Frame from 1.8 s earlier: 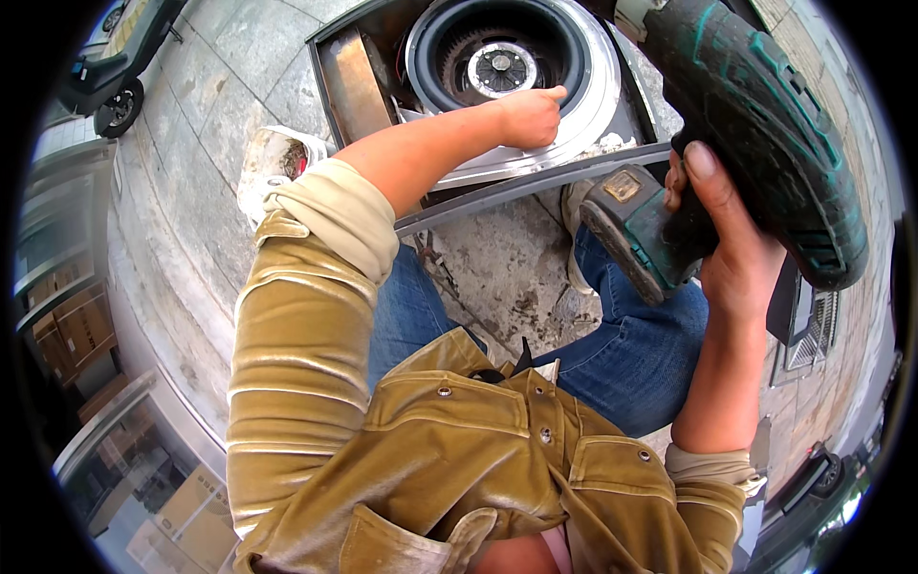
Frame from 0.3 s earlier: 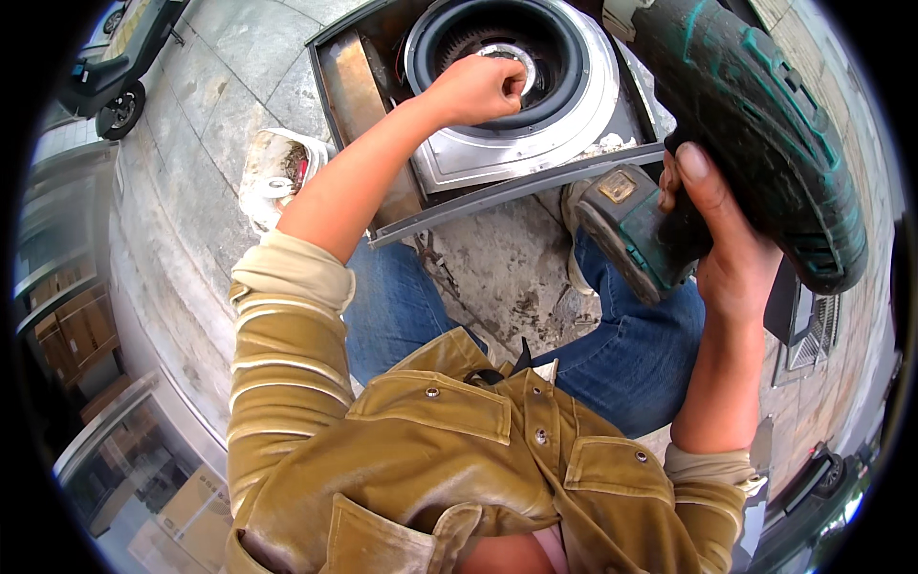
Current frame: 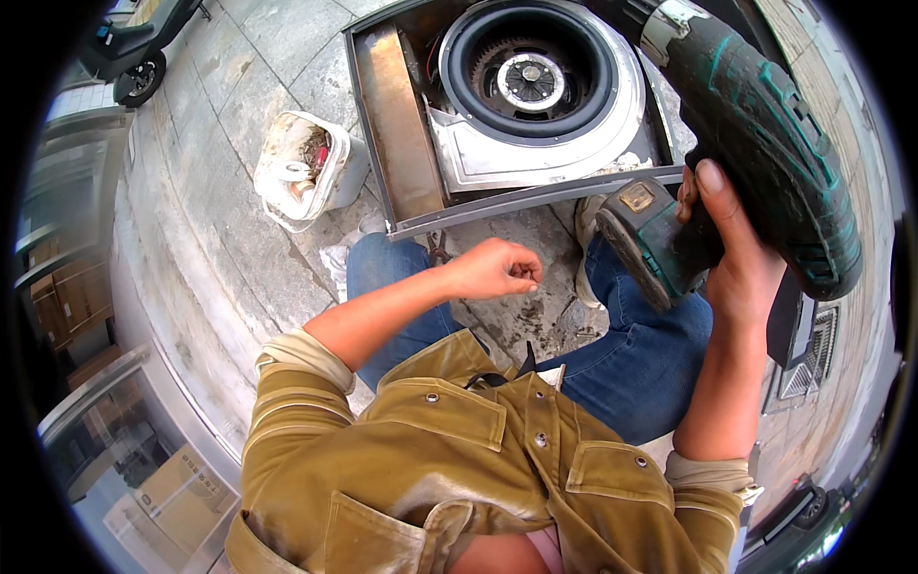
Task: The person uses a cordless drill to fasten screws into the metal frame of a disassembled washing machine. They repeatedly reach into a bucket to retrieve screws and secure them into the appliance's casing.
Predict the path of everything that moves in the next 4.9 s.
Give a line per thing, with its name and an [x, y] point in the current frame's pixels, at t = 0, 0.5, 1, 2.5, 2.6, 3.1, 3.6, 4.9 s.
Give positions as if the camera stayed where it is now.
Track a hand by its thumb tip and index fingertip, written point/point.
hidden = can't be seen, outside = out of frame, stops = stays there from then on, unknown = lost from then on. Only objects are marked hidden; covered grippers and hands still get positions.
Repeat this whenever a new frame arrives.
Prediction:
green and black cordless drill: [753, 136] [715, 115] [714, 113] [688, 108] [688, 105] [711, 110] [700, 110] [738, 121]
white plastic bucket of hardware: [308, 168] [308, 168] [298, 167] [307, 215] stops
left hand: [534, 287]/[536, 277] [532, 297]/[542, 280] [330, 194]/[321, 191] [346, 220]/[359, 197] [352, 222]/[362, 203] [334, 206]/[336, 192] [332, 199]/[336, 190] [342, 205]/[344, 202]
right hand: [695, 169]/[701, 153] [678, 173]/[687, 153] [686, 171]/[696, 147] [678, 176]/[676, 157] [679, 177]/[676, 156] [702, 172]/[699, 147] [689, 173]/[688, 151] [727, 184]/[747, 159]

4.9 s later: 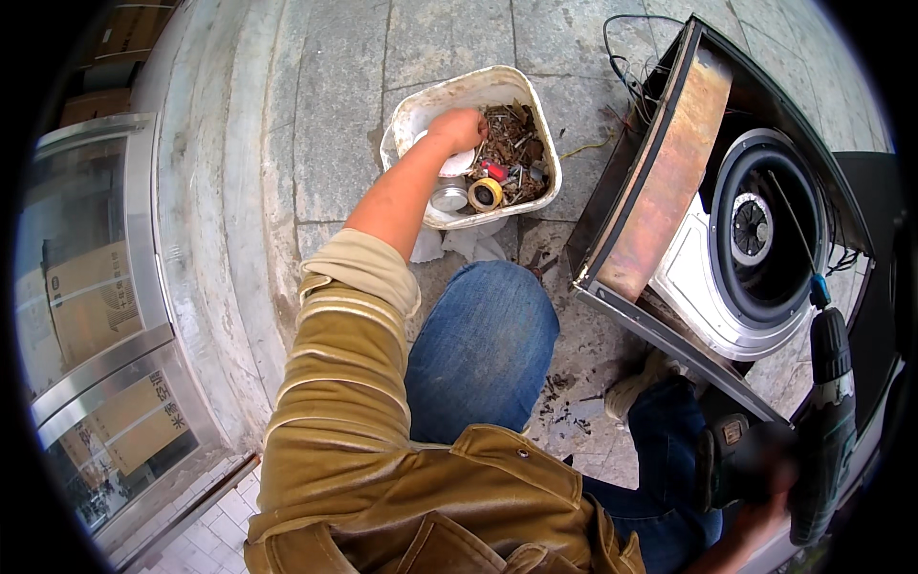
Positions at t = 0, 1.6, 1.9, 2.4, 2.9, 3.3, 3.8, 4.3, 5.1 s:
green and black cordless drill: [823, 438] [816, 443] [756, 451] [766, 450] [771, 460] [788, 471] [807, 486] [807, 452] [823, 419]
small metal screw: hidden [493, 119] [532, 170] [592, 205] [622, 204] [667, 196] [761, 338] [748, 325] [744, 319]
left hand: [477, 140]/[480, 137] [488, 118]/[494, 113] [520, 172]/[530, 159] [577, 213]/[588, 198] [608, 206]/[619, 192] [665, 224]/[682, 174] [656, 249]/[682, 207] stops
right hand: [788, 466]/[804, 454] [764, 485]/[782, 451] [723, 488]/[744, 442] [711, 487]/[741, 443] [721, 495]/[748, 450] [749, 509]/[763, 463] [779, 516]/[788, 508] [781, 475]/[787, 474] [797, 455]/[808, 437]

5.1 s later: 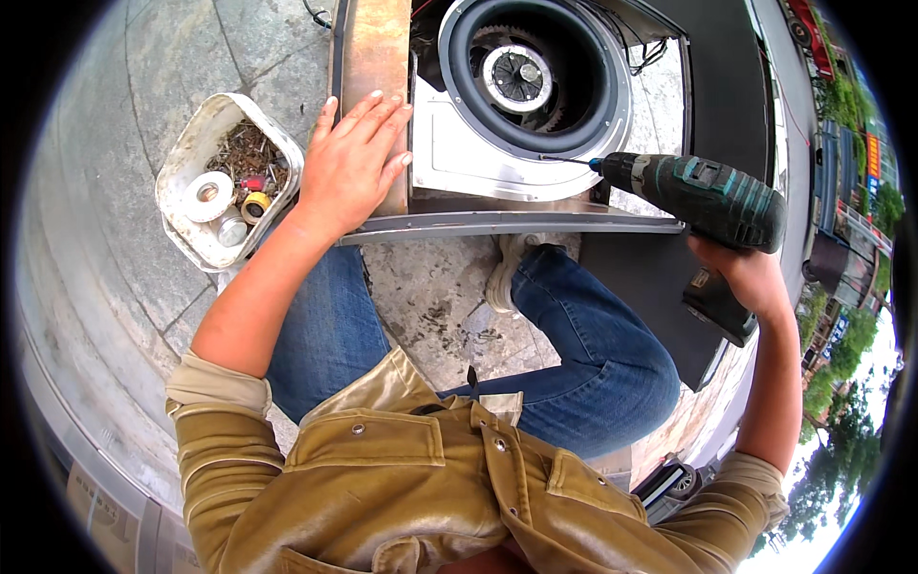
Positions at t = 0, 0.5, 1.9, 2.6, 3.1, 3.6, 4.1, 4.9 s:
green and black cordless drill: [703, 198] [700, 189] [699, 186] [693, 176] [694, 179] [697, 177] [698, 189] [691, 239]
right hand: [696, 247]/[698, 223] [700, 237]/[699, 209] [695, 238]/[698, 215] [696, 229]/[693, 189] [690, 229]/[691, 189] [686, 227]/[694, 203] [694, 239]/[695, 214] [670, 277]/[679, 259]

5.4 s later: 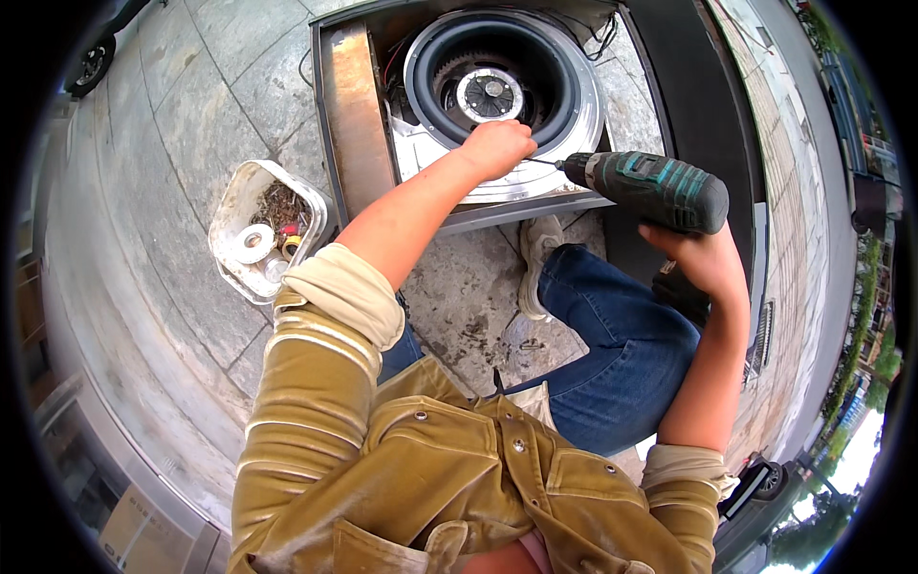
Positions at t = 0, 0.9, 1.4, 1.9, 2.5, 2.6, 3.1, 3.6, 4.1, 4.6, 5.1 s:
green and black cordless drill: [656, 191] [655, 177] [665, 175] [627, 169] hidden hidden hidden hidden hidden hidden hidden
white tape roll: [252, 243] [252, 243] [252, 243] [252, 243] [252, 243] [252, 243] [252, 243] [251, 264] [231, 255] stops
left hand: [516, 157]/[520, 154] [504, 158]/[508, 155] [397, 173]/[396, 165] [244, 222]/[243, 212] [268, 233]/[272, 227] [268, 236]/[271, 230] [264, 241]/[266, 227] [259, 249]/[262, 245] [274, 242]/[277, 226] [266, 225]/[272, 214] [266, 222]/[274, 213]
right hand: [648, 234]/[653, 198] [652, 223]/[657, 192] [668, 226]/[675, 194] [633, 222]/[644, 191] unknown

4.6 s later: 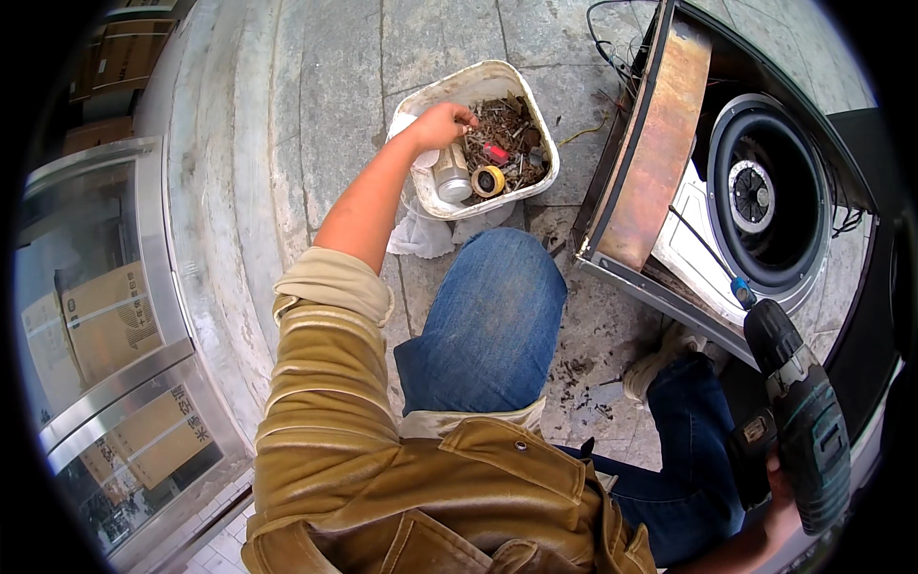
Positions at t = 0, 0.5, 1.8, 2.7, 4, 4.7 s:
small metal screw: hidden hidden hidden hidden [533, 145] [597, 190]
left hand: [465, 133]/[477, 126] [466, 130]/[481, 127] [465, 140]/[479, 134] [483, 135]/[480, 130] [526, 142]/[529, 135] [587, 194]/[587, 182]

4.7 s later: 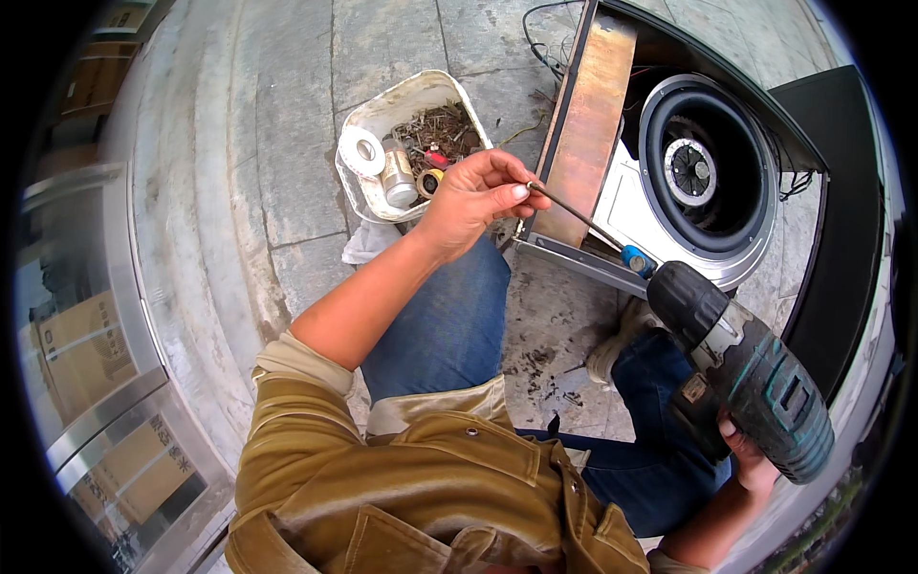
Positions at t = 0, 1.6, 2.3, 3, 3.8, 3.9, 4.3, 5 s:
green and black cordless drill: hidden [806, 349] [812, 329] [829, 379] [826, 378] [820, 358] [814, 336] [812, 318]
small metal screw: [531, 185] [705, 253] [701, 250] [658, 238] [691, 257] [702, 255] [699, 252] [697, 251]
left hand: [521, 189]/[521, 178] [577, 199]/[598, 173] unknown

